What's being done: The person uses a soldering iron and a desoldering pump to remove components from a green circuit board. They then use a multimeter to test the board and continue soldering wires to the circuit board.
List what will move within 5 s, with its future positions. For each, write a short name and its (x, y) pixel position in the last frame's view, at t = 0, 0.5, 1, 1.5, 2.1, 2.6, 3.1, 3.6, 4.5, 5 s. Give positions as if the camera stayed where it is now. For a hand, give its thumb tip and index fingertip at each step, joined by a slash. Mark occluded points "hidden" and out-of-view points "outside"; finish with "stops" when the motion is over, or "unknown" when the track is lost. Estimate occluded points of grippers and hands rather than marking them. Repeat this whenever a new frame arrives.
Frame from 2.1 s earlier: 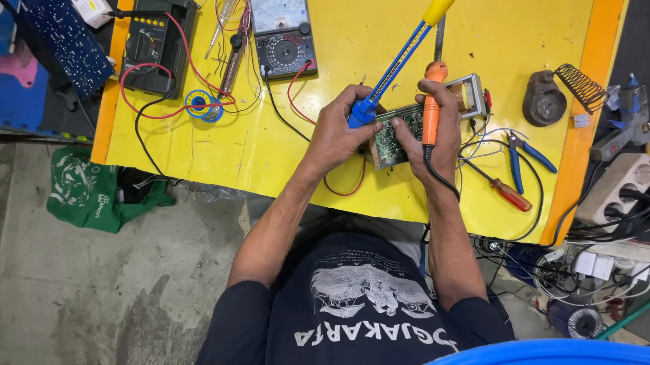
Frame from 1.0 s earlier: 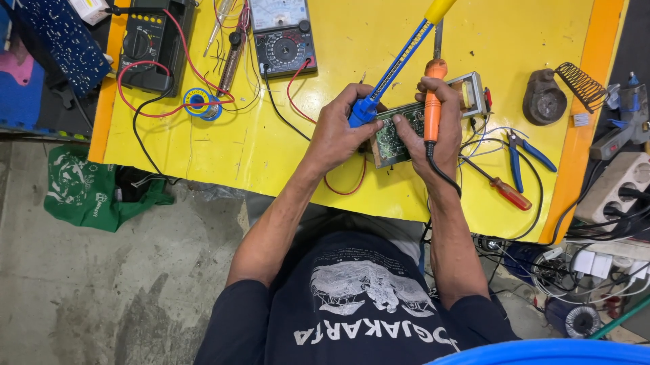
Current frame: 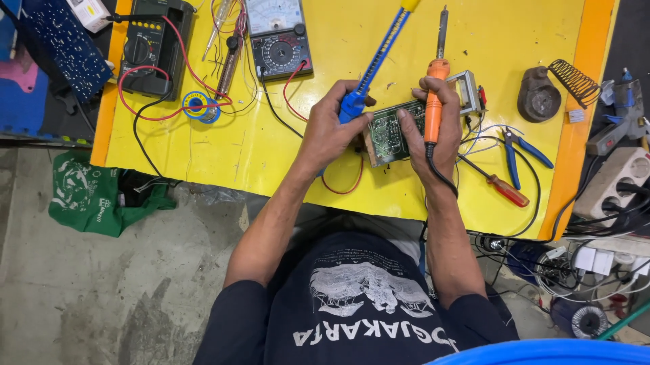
orange soldering iron: (436, 87) (494, 141) (487, 149) (462, 151) (459, 153) (457, 154) (457, 154) (458, 148) (449, 149) (446, 148)
blue and yellow desoldering pump: (353, 103) (375, 189) (415, 188) (335, 109) (339, 111) (339, 111) (341, 112) (341, 111) (294, 68) (333, 44)
left hand: (371, 116)/(366, 87) (344, 186)/(374, 158) (397, 179)/(408, 177) (360, 117)/(354, 112) (363, 120)/(358, 114) (363, 120)/(358, 115) (362, 122)/(358, 115) (364, 120)/(359, 113) (276, 77)/(298, 24) (331, 54)/(339, 11)
right hand: (402, 110)/(429, 80) (505, 167)/(495, 140) (488, 183)/(489, 150) (466, 151)/(461, 142) (464, 152)/(460, 146) (462, 154)/(455, 147) (465, 153)/(459, 146) (464, 145)/(454, 139) (451, 150)/(445, 137) (446, 150)/(442, 137)

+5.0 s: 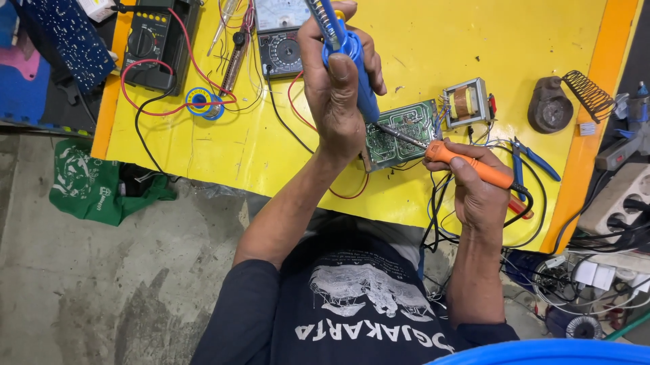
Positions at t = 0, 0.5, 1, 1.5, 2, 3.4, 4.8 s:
orange soldering iron: (453, 157) (454, 157) (500, 165) (459, 166) (461, 143) (445, 177) (503, 182)
blue and yellow desoldering pump: (342, 51) (360, 62) (385, 204) (402, 204) (368, 120) (339, 131) (360, 98)
left hand: (339, 62)/(351, 15) (368, 79)/(371, 43) (358, 202)/(379, 186) (387, 205)/(399, 193) (378, 127)/(370, 115) (359, 143)/(357, 125) (378, 119)/(369, 108)
right hand: (452, 160)/(449, 146) (453, 161)/(449, 146) (518, 200)/(514, 158) (465, 202)/(469, 154) (448, 150)/(469, 130) (451, 181)/(447, 169) (496, 195)/(509, 180)

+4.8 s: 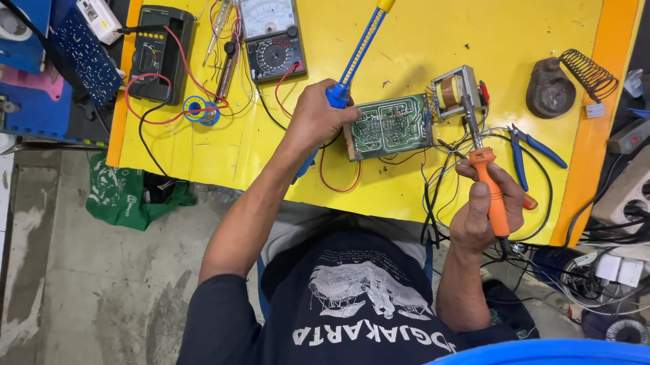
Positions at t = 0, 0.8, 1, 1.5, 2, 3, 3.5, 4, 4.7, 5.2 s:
orange soldering iron: (485, 170) (463, 170) (450, 167) (450, 165) (438, 162) (459, 144) (414, 155) (416, 152) (421, 144) (420, 144)
blue and yellow desoldering pump: (338, 95) (348, 91) (347, 92) (341, 92) (332, 113) (297, 135) (232, 84) (236, 88) (237, 93) (234, 82)
green circuit board: (389, 127) (390, 126) (390, 127) (388, 128) (385, 130) (376, 131) stops
left hand: (357, 114)/(348, 104) (367, 114)/(354, 97) (360, 114)/(353, 96) (355, 112)/(353, 96) (351, 125)/(342, 108) (306, 145)/(303, 125) (218, 86)/(247, 53) (221, 104)/(247, 64) (225, 110)/(250, 71) (221, 97)/(244, 55)
right hand: (479, 185)/(492, 168) (456, 179)/(467, 163) (445, 176)/(453, 159) (447, 173)/(455, 157) (445, 169)/(445, 155) (467, 159)/(476, 140) (427, 155)/(424, 142) (427, 153)/(423, 144) (431, 143)/(424, 139) (430, 144)/(426, 140)

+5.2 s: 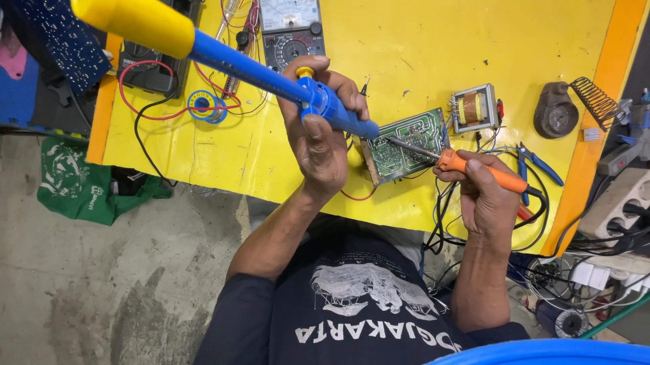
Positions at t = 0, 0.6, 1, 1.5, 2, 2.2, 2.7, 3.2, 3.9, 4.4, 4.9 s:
orange soldering iron: (463, 165) (462, 166) (460, 167) (512, 178) (641, 209) (642, 194) (624, 152) stops
blue and yellow desoldering pump: (317, 101) (343, 94) (351, 111) (264, 66) (323, 89) (316, 88) (323, 92) stops
green circuit board: (406, 146) (406, 146) (406, 146) (406, 146) (406, 146) (406, 146) (406, 146) (406, 146) (414, 140) (425, 142) (425, 142)
red multimeter probe: (360, 115) (360, 115) (360, 115) (360, 115) (360, 115) (360, 115) (360, 115) (340, 130) (305, 156) (319, 170) (318, 198)
black multimeter probe: (364, 90) (364, 90) (364, 90) (364, 90) (364, 90) (364, 90) (364, 90) (364, 90) (324, 116) (346, 147) (355, 174)
left hand: (312, 121)/(322, 68) (350, 113)/(354, 63) (370, 135)/(363, 84) (310, 62)/(250, 27) (318, 100)/(336, 76) (315, 99)/(330, 75) (326, 127)/(327, 111) (337, 124)/(362, 113) (329, 118)/(335, 110) (344, 139)/(346, 128) (342, 167)/(349, 154)
right hand: (468, 164)/(461, 158) (466, 167)/(461, 156) (465, 167)/(458, 156) (527, 182)/(518, 167) outside outside (633, 148)/(626, 141) (403, 196)/(443, 116) (407, 171)/(418, 112) (336, 155)/(343, 128) (372, 174)/(370, 163)

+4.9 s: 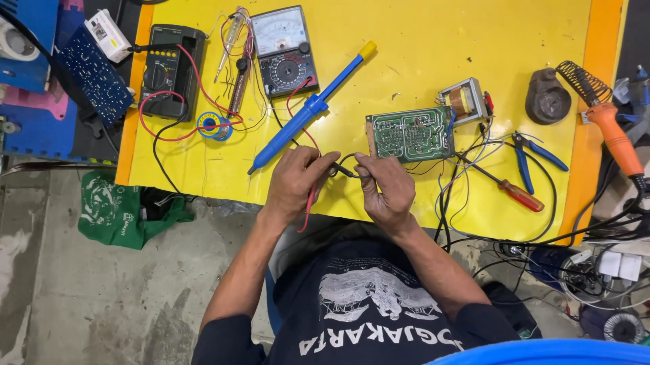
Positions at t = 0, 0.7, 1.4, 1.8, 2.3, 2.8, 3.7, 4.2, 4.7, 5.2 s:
red multimeter probe: (312, 195) (278, 199) (358, 142) (358, 156) (357, 153) (355, 152) (360, 152) stops
black multimeter probe: (343, 169) (395, 213) (425, 148) stops
left hand: (333, 164)/(337, 152) (292, 172)/(288, 144) (382, 127)/(383, 121) (379, 144)/(379, 138) (376, 142)/(378, 136) (376, 140)/(376, 133) (380, 142)/(380, 131) stops
right hand: (358, 167)/(355, 157) (380, 209)/(377, 210) (409, 137)/(414, 124) (405, 143)/(405, 133) (405, 137)/(403, 131) stops

